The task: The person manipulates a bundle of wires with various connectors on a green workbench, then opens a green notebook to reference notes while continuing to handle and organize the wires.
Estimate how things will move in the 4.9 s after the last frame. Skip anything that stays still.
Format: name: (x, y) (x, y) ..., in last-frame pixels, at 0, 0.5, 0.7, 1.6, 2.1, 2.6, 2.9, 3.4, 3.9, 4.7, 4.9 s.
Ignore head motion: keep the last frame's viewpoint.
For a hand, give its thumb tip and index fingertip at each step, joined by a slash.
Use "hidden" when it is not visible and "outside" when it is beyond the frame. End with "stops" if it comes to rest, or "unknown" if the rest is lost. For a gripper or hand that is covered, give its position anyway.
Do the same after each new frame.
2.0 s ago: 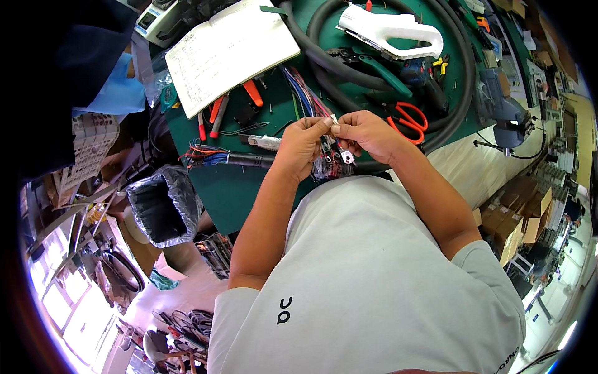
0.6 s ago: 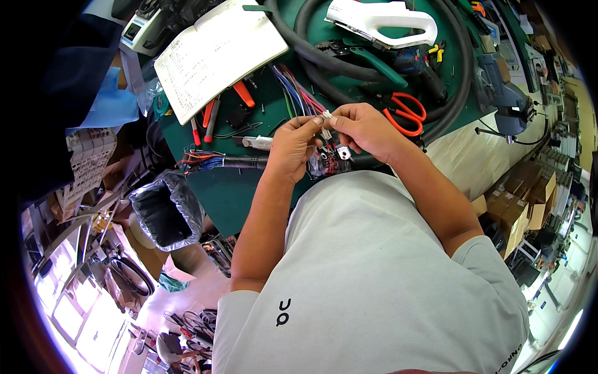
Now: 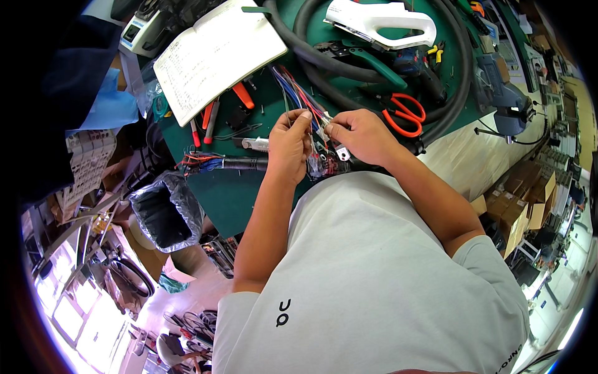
left hand: (310, 111)/(312, 115) (327, 103)/(323, 113) (308, 99)/(311, 109) (321, 113)/(319, 123) (321, 113)/(317, 123) (319, 112)/(313, 123) (316, 112)/(312, 123) (314, 119)/(309, 127) (311, 124)/(306, 129) stops
right hand: (330, 129)/(334, 134) (335, 139)/(335, 134) (338, 136)/(338, 130) (335, 126)/(336, 135) (338, 126)/(339, 133) (336, 127)/(338, 133) (335, 125)/(337, 134) (343, 122)/(342, 130) (348, 121)/(347, 128) (345, 124)/(344, 133) (351, 116)/(346, 127)

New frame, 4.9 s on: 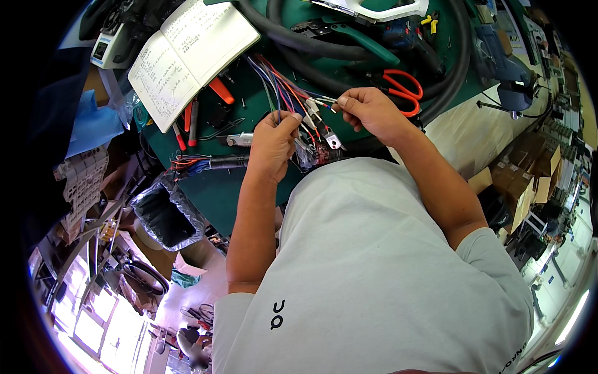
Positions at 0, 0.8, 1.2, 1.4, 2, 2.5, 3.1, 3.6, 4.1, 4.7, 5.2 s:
bundle of multicolored wires with connectors: (293, 103) (288, 98) (288, 98) (288, 98) (288, 98) (287, 98) (292, 98) (292, 98) (284, 90) (288, 99) (291, 101)
left hand: (299, 113)/(293, 119) (305, 101)/(308, 112) (303, 101)/(310, 110) (303, 102)/(310, 111) (302, 104)/(303, 113) (299, 104)/(304, 114) (285, 106)/(304, 107) (289, 111)/(299, 110) (285, 98)/(301, 101) (273, 104)/(285, 109) (292, 109)/(299, 117)
right hand: (338, 100)/(335, 112) (330, 106)/(328, 120) (329, 107)/(328, 122) (328, 108)/(327, 123) (323, 111)/(329, 129) (326, 112)/(325, 129) (333, 106)/(332, 121) (341, 101)/(342, 110) (326, 94)/(331, 95) (343, 82)/(348, 88) (322, 133)/(330, 97)

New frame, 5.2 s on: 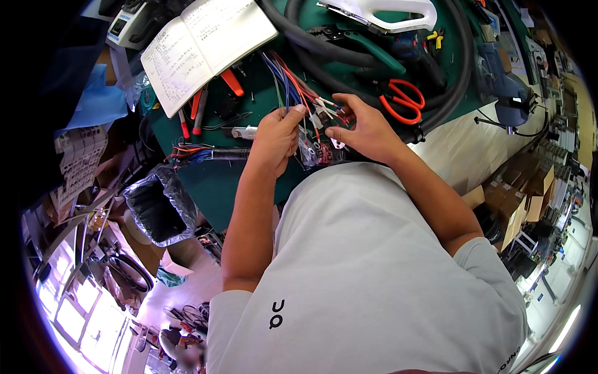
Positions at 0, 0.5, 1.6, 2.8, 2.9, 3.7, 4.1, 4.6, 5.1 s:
bundle of multicolored wires with connectors: (301, 99) (301, 96) (300, 100) (299, 101) (299, 100) (295, 89) (287, 84) (293, 86) (296, 92)
left hand: (301, 106)/(307, 115) (319, 102)/(320, 114) (287, 110)/(292, 118) (270, 118)/(280, 116) (271, 118)/(281, 117) (288, 100)/(296, 102) (292, 99)/(300, 104) (299, 94)/(299, 99) (260, 98)/(263, 103)
right hand: (328, 132)/(337, 99) (332, 124)/(331, 114) (345, 103)/(346, 111) (341, 109)/(344, 117) (341, 110)/(344, 117) (310, 94)/(314, 97) (289, 93)/(294, 102) (306, 77)/(306, 92) (315, 69)/(319, 75)

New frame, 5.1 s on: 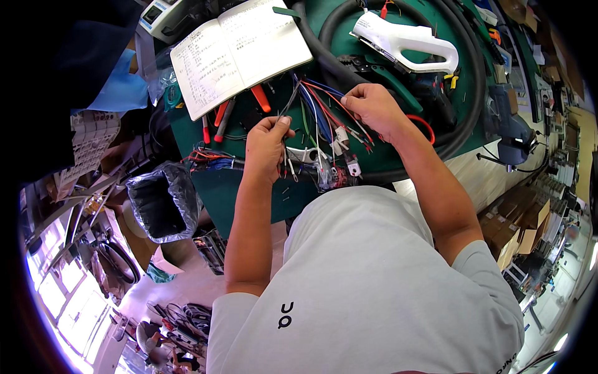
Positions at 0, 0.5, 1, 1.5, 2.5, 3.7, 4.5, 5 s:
left hand: (287, 117)/(288, 122) (282, 115)/(285, 118) (325, 103)/(325, 100) (320, 109)/(320, 108) (319, 103)/(321, 109) (276, 94)/(280, 103) (281, 102)/(287, 110) (314, 93)/(323, 100)
right hand: (342, 98)/(344, 103) (349, 96)/(347, 104) (339, 115)/(338, 122) (331, 116)/(328, 117) (323, 100)/(329, 109) (344, 99)/(346, 105) (337, 87)/(333, 98) (321, 104)/(327, 113)

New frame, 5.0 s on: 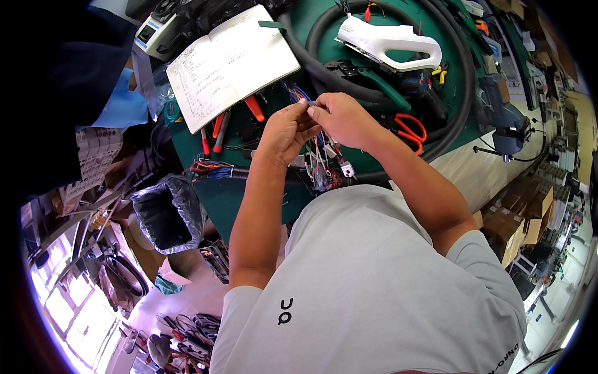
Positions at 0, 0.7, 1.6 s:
left hand: (304, 100)/(313, 106) (306, 103)/(306, 109) (332, 111)/(337, 108)
right hand: (311, 110)/(318, 118) (316, 118)/(318, 131) (367, 120)/(362, 128)

